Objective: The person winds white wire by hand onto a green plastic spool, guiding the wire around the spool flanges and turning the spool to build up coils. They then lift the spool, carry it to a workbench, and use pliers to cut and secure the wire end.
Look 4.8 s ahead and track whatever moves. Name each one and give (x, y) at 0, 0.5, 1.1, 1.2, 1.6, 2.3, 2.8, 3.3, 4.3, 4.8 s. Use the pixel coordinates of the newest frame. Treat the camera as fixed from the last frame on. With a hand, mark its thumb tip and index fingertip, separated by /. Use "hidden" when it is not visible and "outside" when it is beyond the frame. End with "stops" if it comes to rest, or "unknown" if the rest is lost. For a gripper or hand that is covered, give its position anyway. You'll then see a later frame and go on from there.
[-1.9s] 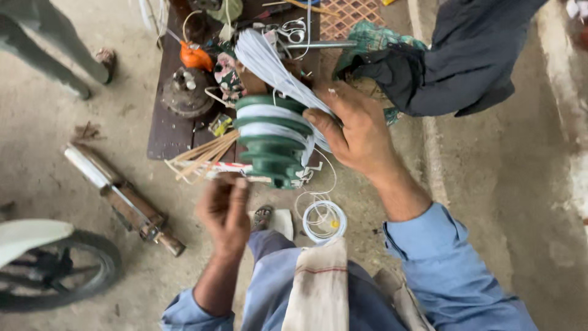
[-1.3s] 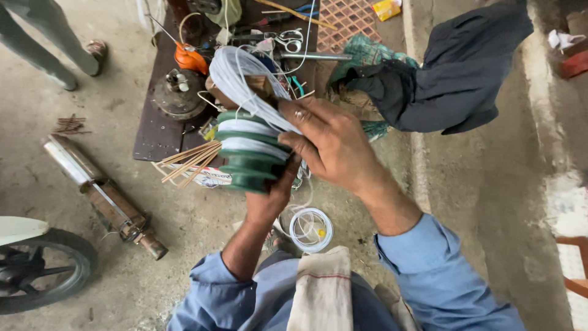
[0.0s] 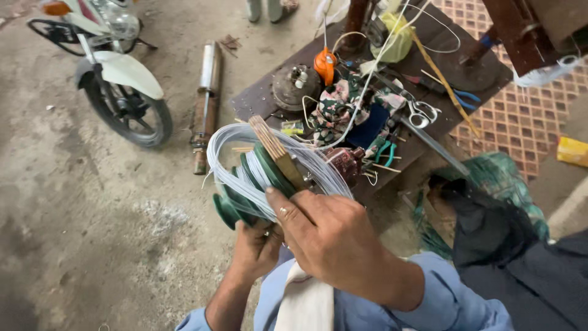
green stepped spool on wooden arm: (252, 187) (222, 204) (217, 197) (219, 196) (242, 188) (286, 183) (284, 177) (282, 177) (278, 174) (260, 178)
large coil of white wire: (276, 175) (291, 198) (255, 202) (260, 199) (280, 193) (313, 187) (310, 183) (310, 183) (307, 179) (293, 183)
teal-handled cutting pliers: (385, 151) (385, 151) (378, 149) (378, 152) (412, 145) (345, 258) (327, 237) (330, 236) (324, 258) (382, 191)
left hand: (281, 226)/(286, 221) (252, 236)/(253, 228) (251, 231)/(253, 230) (251, 230)/(257, 229) (270, 224)/(281, 218) (310, 226)/(309, 212) (309, 219)/(298, 214) (309, 219)/(296, 218) (306, 217)/(299, 211) (290, 214)/(294, 210)
right hand: (293, 230)/(281, 197) (306, 275)/(304, 229) (377, 150)/(391, 146) (379, 148)/(391, 145) (414, 144)/(409, 146) (340, 272)/(351, 266) (326, 253)/(336, 245) (331, 253)/(342, 247) (319, 265)/(332, 269) (372, 191)/(375, 205)

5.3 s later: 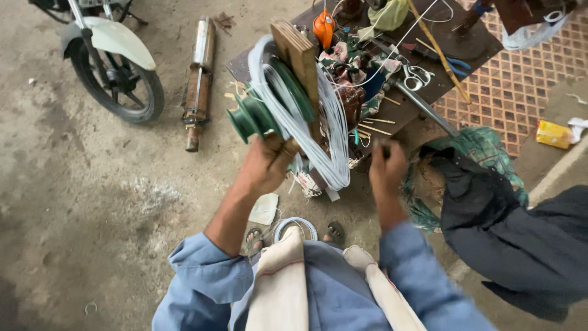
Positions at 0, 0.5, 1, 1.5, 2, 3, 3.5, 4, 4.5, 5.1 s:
green stepped spool on wooden arm: (266, 106) (286, 107) (292, 112) (297, 121) (283, 107) (274, 116) (274, 101) (286, 102) (270, 115) (288, 120)
large coil of white wire: (300, 115) (314, 114) (319, 117) (326, 120) (316, 118) (307, 114) (297, 111) (310, 114) (303, 113) (321, 119)
left hand: (296, 142)/(299, 146) (310, 144)/(313, 146) (312, 150)/(315, 144) (313, 158)/(313, 152) (310, 142)/(302, 151) (292, 146)/(293, 145) (302, 141)/(304, 129) (312, 138)/(312, 133) (302, 149)/(299, 153) (310, 150)/(313, 158)
right hand: (373, 145)/(376, 146) (306, 172)/(319, 160) (318, 172)/(321, 158) (318, 169)/(317, 165) (299, 178)/(310, 164) (308, 162)/(308, 161) (298, 168)/(302, 163) (305, 181)/(319, 161) (291, 180)/(319, 148) (321, 144)/(310, 146)

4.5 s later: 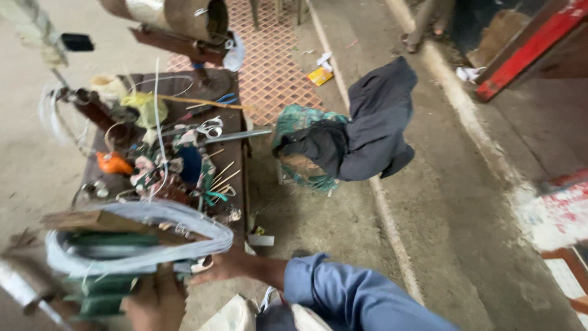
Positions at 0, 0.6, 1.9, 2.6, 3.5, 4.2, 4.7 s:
green stepped spool on wooden arm: (110, 271) (126, 259) (72, 268) (56, 297) (63, 309) outside (154, 327)
large coil of white wire: (138, 239) (150, 229) (125, 240) (118, 267) (107, 278) (144, 321) (149, 316)
left hand: (167, 260)/(171, 264) (168, 255)/(179, 256) (185, 264)/(150, 253) (164, 261)/(165, 270) (163, 263)/(166, 276) (179, 291)/(176, 295) (181, 287)/(173, 293)
right hand: (193, 285)/(187, 241) (186, 237)/(181, 247) (193, 272)/(184, 234) (217, 283)/(192, 268) (285, 209)/(284, 209) (233, 211)/(228, 211) (206, 186)/(201, 185)

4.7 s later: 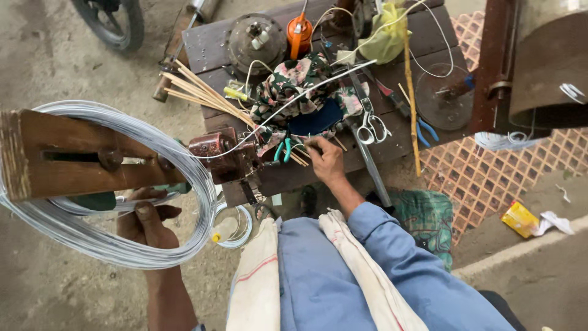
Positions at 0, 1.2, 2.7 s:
green stepped spool on wooden arm: (92, 197) hidden (55, 150)
large coil of white wire: (106, 184) (130, 197) (108, 157)
teal-handled cutting pliers: (283, 148) (283, 148) (322, 217)
left hand: (141, 204)/(146, 189) (121, 209)/(135, 197) (147, 189)/(159, 188)
right hand: (309, 148)/(309, 142) (410, 131)/(423, 125) (314, 216)/(319, 219)

